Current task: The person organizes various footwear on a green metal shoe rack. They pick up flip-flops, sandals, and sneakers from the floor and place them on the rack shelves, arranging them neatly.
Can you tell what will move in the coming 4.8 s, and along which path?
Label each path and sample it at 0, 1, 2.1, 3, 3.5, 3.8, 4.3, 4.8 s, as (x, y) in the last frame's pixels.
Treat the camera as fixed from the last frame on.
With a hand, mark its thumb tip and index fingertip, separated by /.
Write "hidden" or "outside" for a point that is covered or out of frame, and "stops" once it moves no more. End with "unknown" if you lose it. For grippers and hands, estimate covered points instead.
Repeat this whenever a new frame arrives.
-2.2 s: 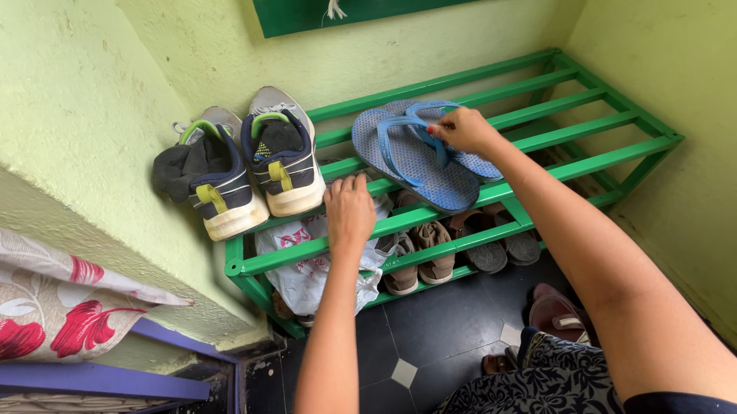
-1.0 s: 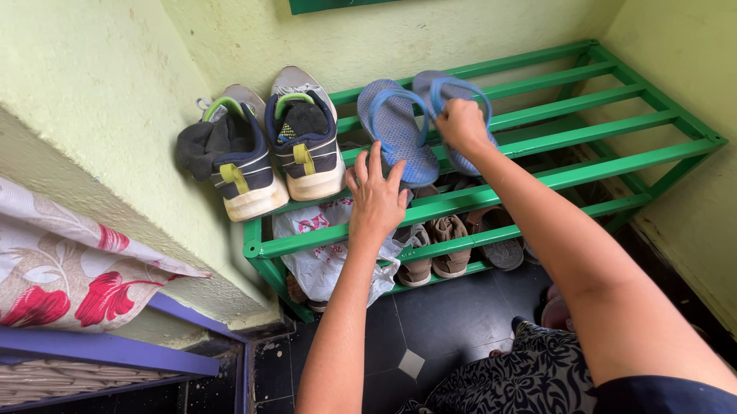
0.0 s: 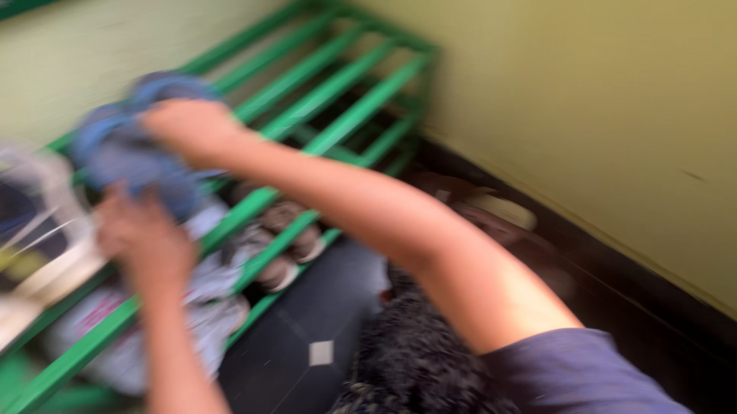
blue flip-flop: (136, 167) hidden (190, 170) stops
blue flip-flop: (179, 103) hidden (216, 116) stops
brown two-strap sandal: hidden hidden (456, 308) (453, 283) (460, 280) (474, 271) (449, 257) (465, 248)
brown two-strap sandal: hidden (495, 228) (503, 237) (506, 232) (506, 232) (506, 232) (479, 221) (480, 208)
left hand: (169, 225)/(147, 196) (320, 197)/(312, 166) (315, 204)/(303, 154) (313, 207)/(302, 151) stops
right hand: (178, 142)/(158, 130) (313, 116)/(306, 110) (531, 248)/(527, 232) (478, 300)/(473, 285) (494, 272)/(487, 251) (503, 252)/(500, 239) (480, 256)/(471, 243) (505, 232)/(492, 216)

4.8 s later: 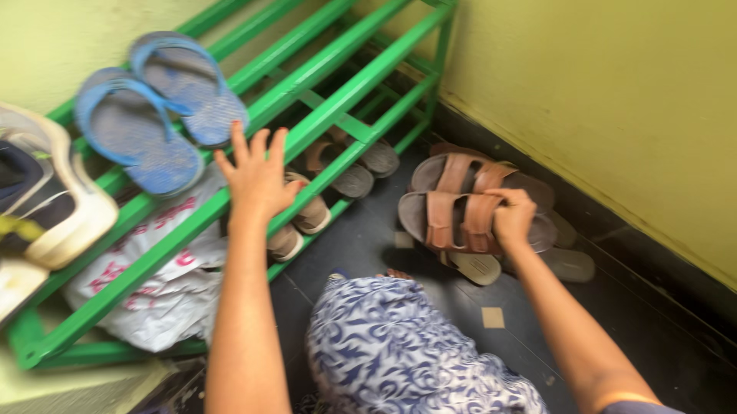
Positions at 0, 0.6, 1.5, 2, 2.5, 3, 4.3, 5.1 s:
brown two-strap sandal: (463, 223) (352, 61) (589, 251) (562, 266) (551, 281) (580, 272) (604, 298) (604, 298)
brown two-strap sandal: (478, 182) outside (609, 210) (602, 234) (601, 236) (612, 250) stops
maroon and cream toe-loop sandal: (474, 265) (474, 265) (474, 265) (474, 265) (474, 265) (474, 265) (423, 242) (399, 257)
left hand: (303, 188)/(280, 129) (298, 195)/(275, 134) (282, 183)/(264, 140) (279, 188)/(257, 144) (281, 187)/(260, 142) (281, 188)/(262, 144) (287, 188)/(269, 143) (285, 192)/(271, 143)
right hand: (504, 206)/(490, 189) (418, 28)/(391, 0) (636, 241)/(632, 231) (601, 282)/(598, 265) (591, 273)/(583, 263) (626, 278)/(619, 265) (448, 244)/(443, 239) (473, 183)/(473, 180)

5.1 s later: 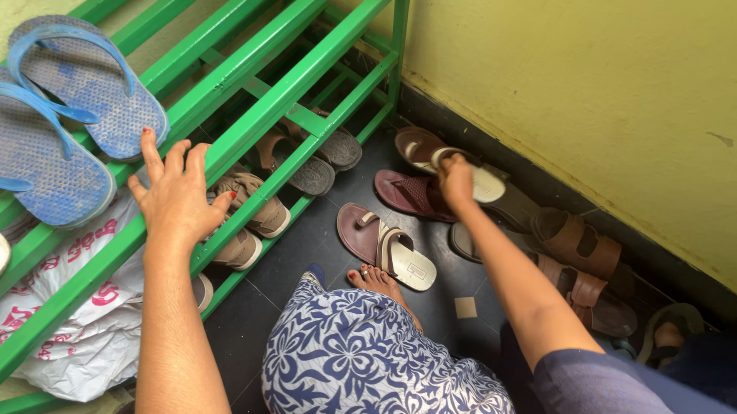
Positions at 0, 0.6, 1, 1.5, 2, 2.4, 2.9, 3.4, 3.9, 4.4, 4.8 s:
maroon and cream toe-loop sandal: (449, 164) (375, 214) (365, 221) stops
grey dotted slide: (466, 241) (466, 241) (466, 241) (486, 229) (485, 229) (489, 175) (321, 33) (284, 22) (290, 25) (295, 10) outside
grey dotted slide: (516, 207) (516, 207) (516, 207) (494, 181) (490, 187) (513, 120) outside outside outside outside outside
left hand: (229, 203)/(205, 148) (229, 198)/(204, 145) (227, 196)/(201, 143) (228, 200)/(205, 144) (234, 199)/(207, 145) (235, 200)/(207, 144) (240, 206)/(208, 149) (246, 209)/(215, 151) (245, 207)/(213, 150) (247, 205)/(214, 147) (252, 202)/(216, 147)
right hand: (441, 171)/(441, 167) (376, 239)/(369, 230) (488, 211)/(497, 202) (487, 213)/(496, 191) (487, 191)/(487, 186) (525, 126)/(516, 124) outside outside (306, 6)/outside outside outside

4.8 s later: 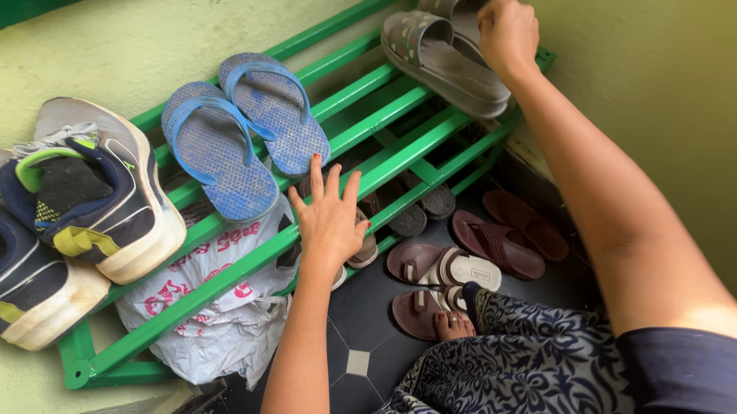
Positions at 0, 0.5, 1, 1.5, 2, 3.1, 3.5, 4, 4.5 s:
grey dotted slide: (443, 63) (436, 54) (429, 53) (451, 64) stops
grey dotted slide: (466, 21) (515, 59) stops
maroon flip-flop: (497, 244) (497, 244) (497, 244) (497, 244) (497, 244) (497, 236) (500, 209) (445, 164) (497, 214)
maroon flip-flop: (525, 224) (525, 224) (525, 224) (520, 219) (516, 214) (528, 216) (528, 176) (484, 143) (493, 153)
left hand: (366, 226)/(354, 172) (366, 224)/(355, 172) (368, 225)/(356, 173) (357, 217)/(350, 178) (354, 201)/(348, 180) (329, 189)/(331, 195) (329, 193)/(330, 198) (326, 196)/(328, 199) (333, 195)/(334, 194)
right hand: (487, 18)/(483, 12) (459, 77)/(466, 77) (448, 60)/(456, 38) (404, 156)/(402, 132) (524, 208)/(518, 195) (521, 232)/(528, 229) (534, 205)/(546, 201) (471, 158)/(484, 156) (535, 172)/(547, 171)

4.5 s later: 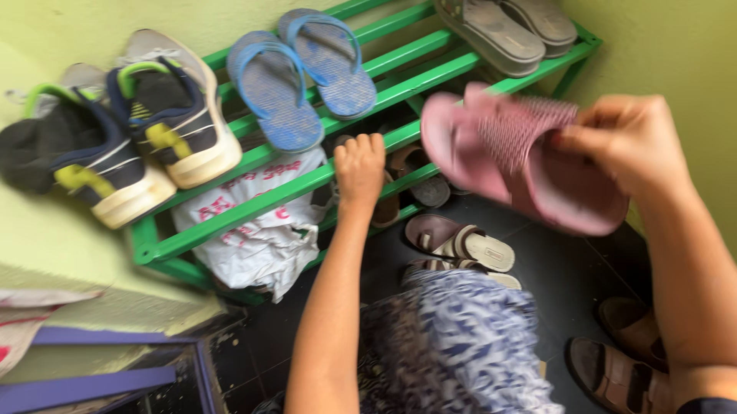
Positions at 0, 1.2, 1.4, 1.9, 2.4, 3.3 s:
maroon and cream toe-loop sandal: (455, 274) (455, 274) (455, 274) (446, 278) (488, 272) (490, 188)
maroon and cream toe-loop sandal: (458, 243) (458, 243) (458, 243) (450, 236) (499, 238) (509, 164)
maroon flip-flop: (518, 167) (390, 58) stops
maroon flip-flop: (524, 117) (442, 59) stops
right hand: (560, 135)/(572, 136) (454, 73)/(459, 64) (485, 176)/(486, 173) (464, 263)/(459, 249) (511, 264)/(509, 255) (522, 192)/(527, 174)

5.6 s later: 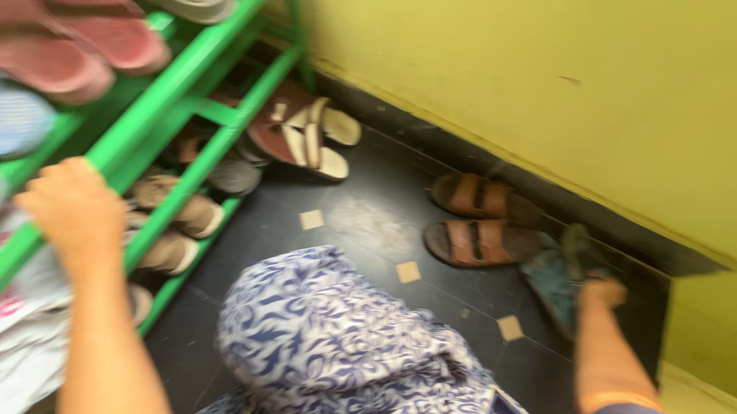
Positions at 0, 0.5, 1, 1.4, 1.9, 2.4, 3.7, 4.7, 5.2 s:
pair of teal strap sandals: (567, 278) (567, 199) (342, 149) (206, 123) (186, 122) (177, 121) (177, 88) (177, 99) (177, 99)
left hand: (80, 195)/(79, 195) (76, 193)/(77, 192) (77, 192)/(74, 191) (70, 194)/(70, 194) (69, 193)/(72, 195) (71, 196)/(69, 194) (72, 197)/(71, 194) (62, 193)/(64, 193) (74, 214)/(49, 201)
right hand: (593, 265)/(597, 258) (593, 181)/(596, 177) (393, 114)/(394, 106) (272, 76)/(273, 73) (222, 102)/(219, 77) (236, 109)/(229, 95) (229, 123)/(216, 101) (245, 66)/(279, 33) (60, 44)/(77, 29)

